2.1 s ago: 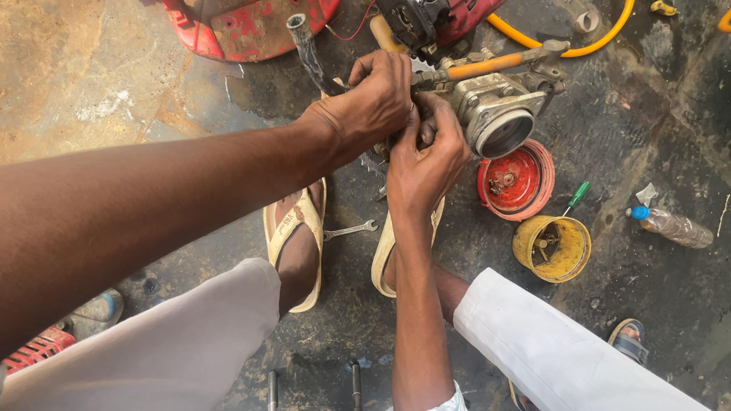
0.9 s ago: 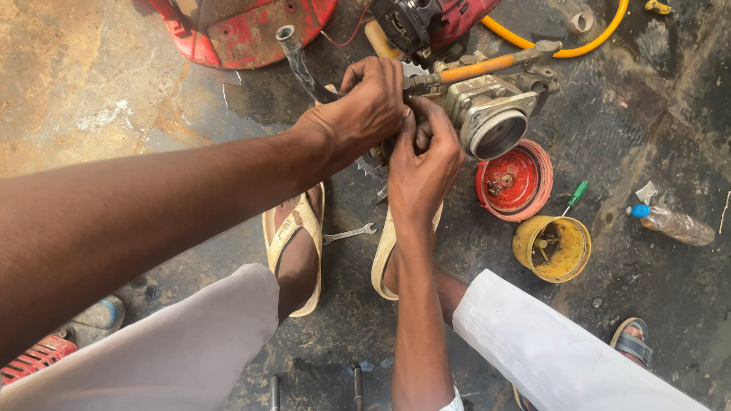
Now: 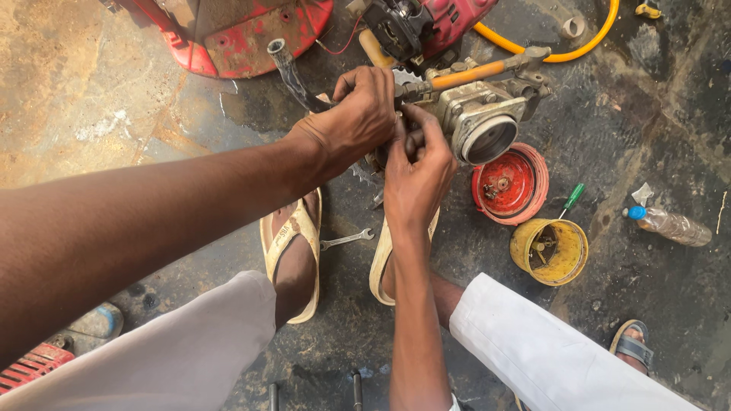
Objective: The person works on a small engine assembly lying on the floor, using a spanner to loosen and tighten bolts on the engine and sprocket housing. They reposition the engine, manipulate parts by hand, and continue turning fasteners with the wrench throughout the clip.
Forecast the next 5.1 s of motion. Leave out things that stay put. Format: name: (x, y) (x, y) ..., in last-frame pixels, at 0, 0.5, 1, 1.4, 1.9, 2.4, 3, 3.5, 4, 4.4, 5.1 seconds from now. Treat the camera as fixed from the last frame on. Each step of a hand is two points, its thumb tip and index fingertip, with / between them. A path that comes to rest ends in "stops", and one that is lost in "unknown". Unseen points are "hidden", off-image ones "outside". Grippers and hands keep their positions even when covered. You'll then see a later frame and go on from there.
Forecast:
left hand: (361, 104)/(346, 90) (389, 112)/(347, 88) (360, 110)/(344, 94) (376, 112)/(344, 97) (353, 106)/(339, 96) (381, 116)/(355, 97) (352, 108)/(338, 97) (364, 116)/(351, 107) (353, 145)/(361, 104) (375, 168)/(368, 83) (399, 158)/(379, 113)
right hand: (393, 122)/(403, 108) (402, 117)/(409, 103) (399, 117)/(409, 108) (400, 116)/(406, 102) (395, 123)/(404, 117) (398, 121)/(404, 102) (397, 119)/(407, 107) (403, 119)/(408, 103) (391, 123)/(404, 119) (402, 122)/(408, 109) (411, 129)/(418, 120)

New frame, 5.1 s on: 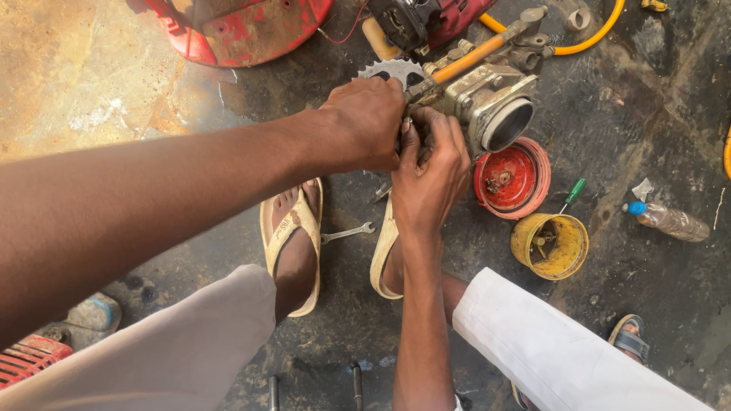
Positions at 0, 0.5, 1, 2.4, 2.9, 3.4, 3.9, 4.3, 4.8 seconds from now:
left hand: (401, 151)/(382, 105) (389, 164)/(375, 103) (386, 167)/(372, 118) (394, 156)/(382, 112) (393, 175)/(379, 110) (390, 172)/(375, 117) (384, 157)/(374, 113) (384, 160)/(373, 113) (393, 158)/(379, 108)
right hand: (415, 122)/(422, 112) (404, 124)/(411, 112) (422, 121)/(419, 105) (409, 122)/(413, 113) (408, 120)/(405, 111) (401, 128)/(410, 115) (404, 124)/(414, 110) (409, 122)/(410, 105) (409, 123)/(414, 111)

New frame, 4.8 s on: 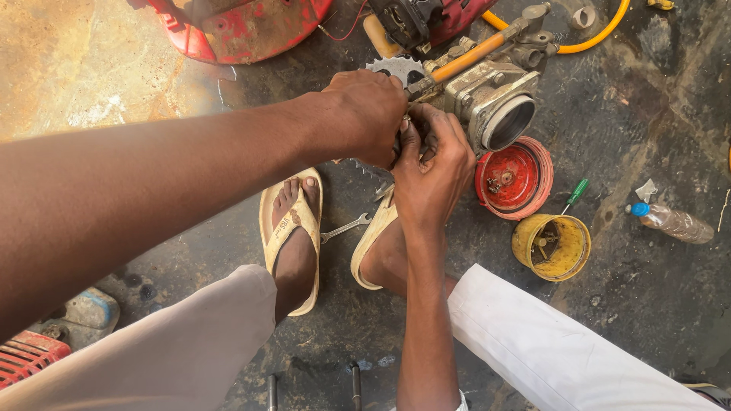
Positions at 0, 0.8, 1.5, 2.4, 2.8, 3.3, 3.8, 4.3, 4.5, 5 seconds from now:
silver open-ended spanner: (345, 227) (345, 227) (345, 227) (345, 227) (368, 232) (399, 238) (444, 172) (444, 159) (444, 160) (438, 198)
left hand: (393, 157)/(380, 107) (391, 171)/(374, 111) (384, 165)/(368, 117) (400, 168)/(388, 127) (397, 168)/(385, 125) (398, 169)/(391, 113) (397, 173)/(387, 123) (402, 173)/(398, 124) stops
right hand: (410, 123)/(415, 110) (404, 123)/(412, 114) (406, 120)/(409, 106) (352, 231)/(337, 220) (341, 229)/(342, 223) (410, 249)/(405, 229) (443, 170)/(436, 170) (440, 156)/(433, 153) (451, 151)/(444, 150) (455, 220)/(448, 196)

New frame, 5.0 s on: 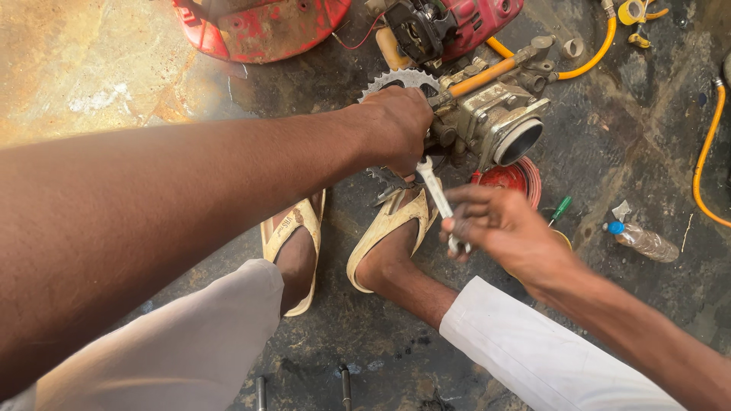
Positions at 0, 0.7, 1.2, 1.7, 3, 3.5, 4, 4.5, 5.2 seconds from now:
silver open-ended spanner: (442, 204) (438, 191) (434, 175) (467, 160) (417, 171) (456, 176) (428, 177) (512, 126) (428, 179)
right hand: (455, 227)/(449, 204) (442, 198)/(437, 195) (441, 180)/(433, 177) (481, 158)/(492, 150) (418, 182)/(417, 176) (467, 195)/(459, 159) (433, 196)/(427, 172) (514, 145)/(512, 120) (430, 206)/(430, 175)

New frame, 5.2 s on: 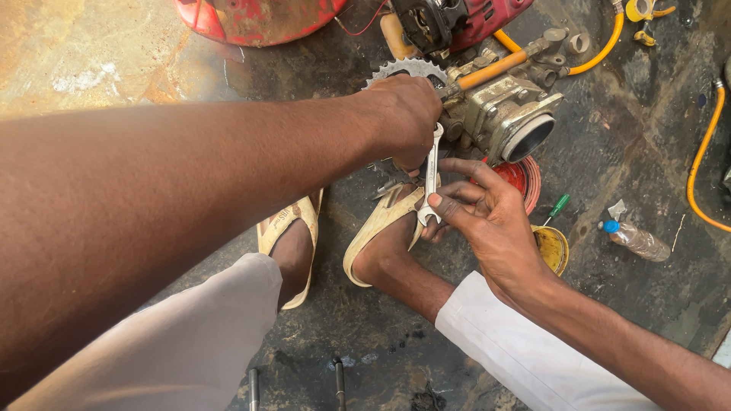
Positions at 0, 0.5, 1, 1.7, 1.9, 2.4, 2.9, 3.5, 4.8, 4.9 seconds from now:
silver open-ended spanner: (432, 175) (420, 172) (410, 165) (439, 223) (417, 276) (366, 260) (349, 228) stops
metal engine assembly with sprocket: (456, 111) (454, 110) (447, 109) (431, 116) (430, 116) (426, 113) (421, 112) (428, 113) (441, 114) (442, 113)
left hand: (408, 173)/(408, 136) (408, 173)/(408, 133) (376, 168)/(390, 123) (389, 161)/(402, 98) (416, 136)/(406, 88) (402, 129)/(399, 115) (394, 141)/(391, 118) (400, 118)/(412, 92) (403, 97)/(408, 92) (404, 99)/(410, 96)
right hand: (432, 203)/(433, 170) (417, 196)/(423, 170) (403, 169)/(404, 167) (438, 232)/(437, 229) (426, 279)/(419, 266) (369, 273)/(384, 270) (359, 246)/(349, 228) (386, 207)/(382, 187) (426, 125)/(425, 118) (426, 126)/(421, 115)

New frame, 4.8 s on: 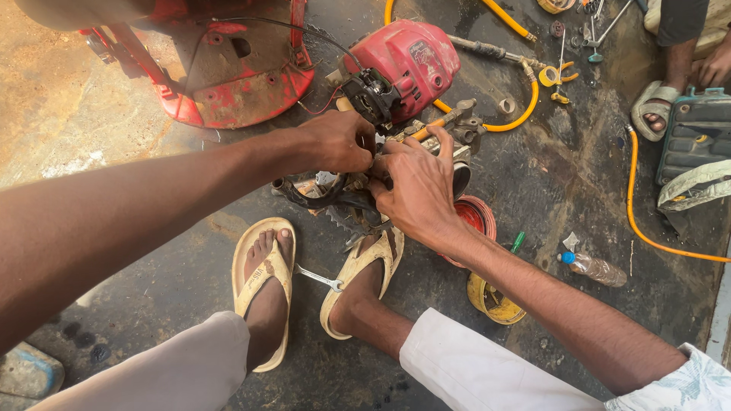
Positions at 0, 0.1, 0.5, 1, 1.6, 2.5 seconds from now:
left hand: (360, 161)/(366, 156) (361, 163)/(367, 160) (368, 167)/(362, 165) (367, 159)/(358, 178) (375, 173)/(363, 191) (372, 159)/(365, 170)
right hand: (380, 183)/(380, 177) (381, 184)/(376, 175) (384, 188)/(384, 178) (382, 198)/(386, 183) (390, 205)/(392, 191) (409, 180)/(409, 168)

